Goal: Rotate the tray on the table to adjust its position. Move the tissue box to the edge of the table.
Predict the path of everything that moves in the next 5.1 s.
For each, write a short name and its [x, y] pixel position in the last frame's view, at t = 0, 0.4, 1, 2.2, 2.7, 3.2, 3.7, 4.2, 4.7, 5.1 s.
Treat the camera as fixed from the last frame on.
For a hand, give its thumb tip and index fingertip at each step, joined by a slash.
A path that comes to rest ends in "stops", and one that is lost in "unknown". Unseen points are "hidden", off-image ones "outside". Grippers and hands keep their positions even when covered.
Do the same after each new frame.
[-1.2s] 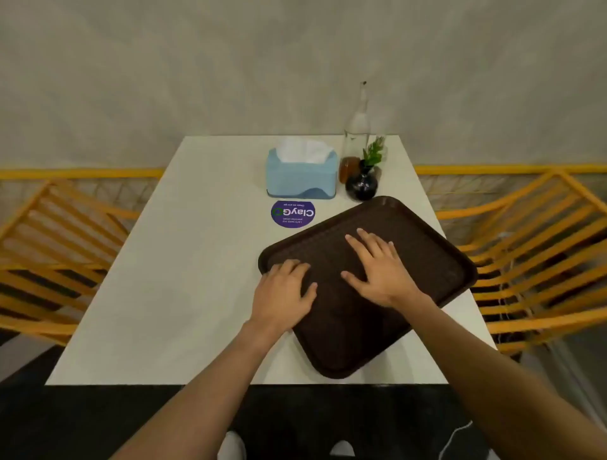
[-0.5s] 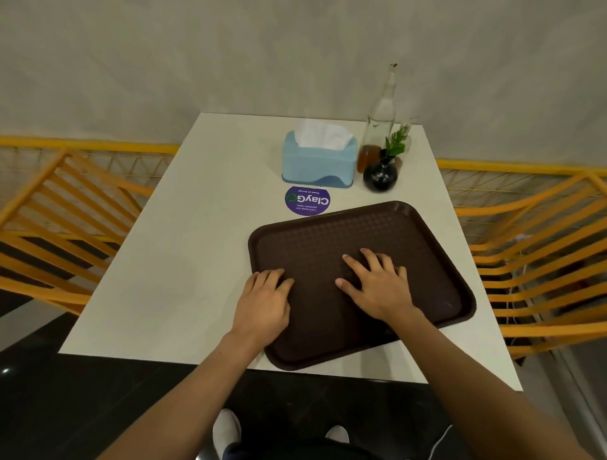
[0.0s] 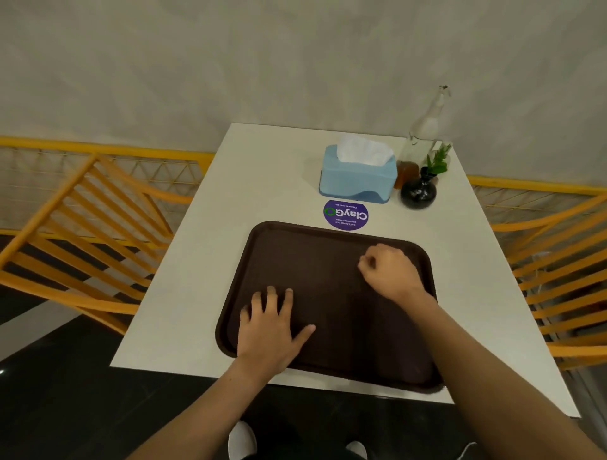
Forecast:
dark brown plastic tray: [331, 298] [303, 301] [257, 288] [237, 254] [246, 242] [244, 249] [242, 241] stops
left hand: [313, 323]/[288, 289] [263, 310]/[256, 274] [223, 275]/[210, 253] [190, 253]/[172, 227] [201, 242]/[183, 216] [200, 248]/[181, 221] [199, 250]/[180, 222] [239, 222]/[229, 194] [339, 184]/[309, 157] [349, 185]/[322, 160]
right hand: [362, 258]/[367, 269] [357, 254]/[355, 241] [321, 268]/[329, 260] [279, 266]/[307, 244] [287, 251]/[316, 232] [287, 258]/[315, 238] [285, 259]/[315, 239] [340, 215]/[367, 201] [381, 184]/[405, 171] [376, 194]/[393, 174]

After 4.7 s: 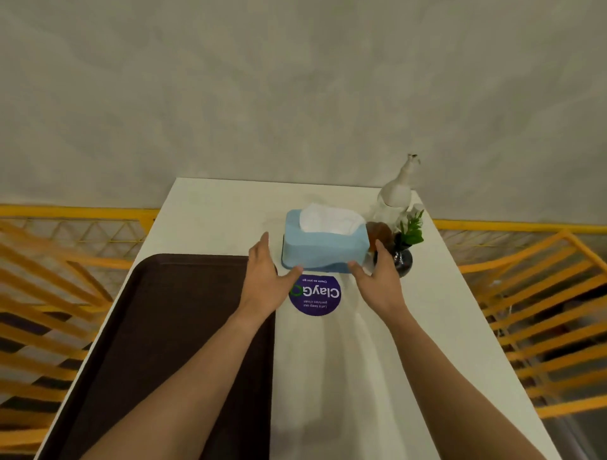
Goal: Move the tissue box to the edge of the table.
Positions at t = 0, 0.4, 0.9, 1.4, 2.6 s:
light blue tissue box: [325, 239] [326, 238] [314, 222] [234, 204] [203, 179]
left hand: [303, 267]/[265, 233] [315, 259]/[282, 228] [298, 241]/[278, 214] [212, 222]/[192, 193] [184, 190]/[169, 169]
right hand: [351, 260]/[377, 240] [346, 266]/[363, 241] [337, 243]/[350, 226] [255, 225]/[274, 207] [221, 193]/[234, 181]

